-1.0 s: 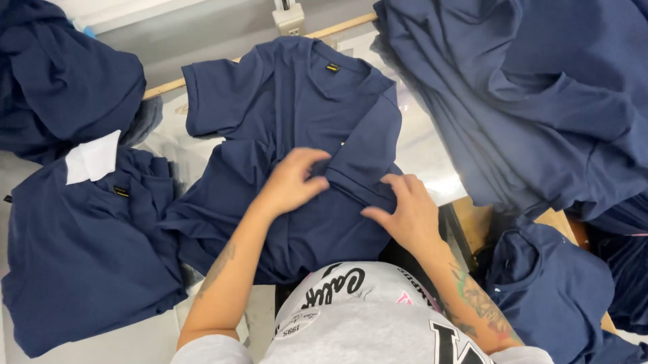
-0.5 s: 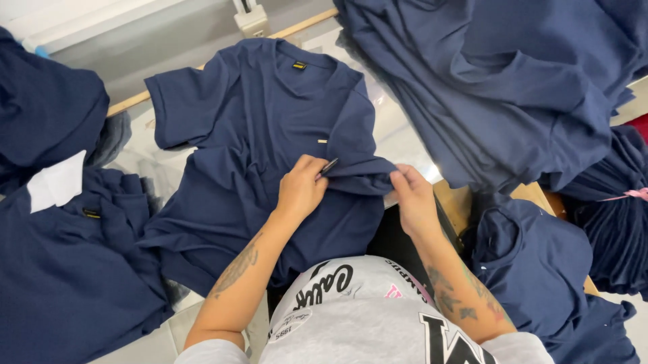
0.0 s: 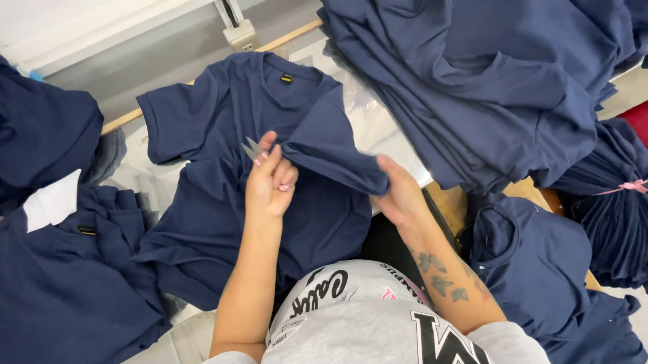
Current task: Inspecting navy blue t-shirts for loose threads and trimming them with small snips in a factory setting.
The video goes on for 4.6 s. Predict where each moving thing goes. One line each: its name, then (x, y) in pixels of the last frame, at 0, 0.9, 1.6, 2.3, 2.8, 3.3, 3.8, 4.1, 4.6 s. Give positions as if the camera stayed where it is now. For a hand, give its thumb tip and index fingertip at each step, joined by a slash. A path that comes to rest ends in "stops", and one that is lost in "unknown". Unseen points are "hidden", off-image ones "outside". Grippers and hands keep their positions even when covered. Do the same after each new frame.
navy blue t-shirt: (261, 182) (256, 178) (286, 184) (288, 199) (302, 196) (298, 210) (300, 203) (302, 200) (292, 196)
small thread snips: (254, 153) (331, 196) hidden hidden hidden (267, 181) (290, 192) (298, 190) (298, 195)
left hand: (282, 148)/(279, 136) (331, 200)/(332, 182) (263, 165)/(258, 146) (274, 169)/(273, 152) (306, 177)/(302, 173) (291, 177)/(298, 182) (305, 186)/(308, 174) (306, 199)/(300, 177) (294, 200)/(297, 187)
right hand: (380, 159)/(369, 157) (357, 177)/(354, 158) (447, 134)/(461, 122) (342, 189)/(340, 175) (339, 172)/(353, 176) (315, 196)/(315, 185) (323, 190)/(322, 188) (327, 188)/(325, 184) (323, 184)/(323, 185)

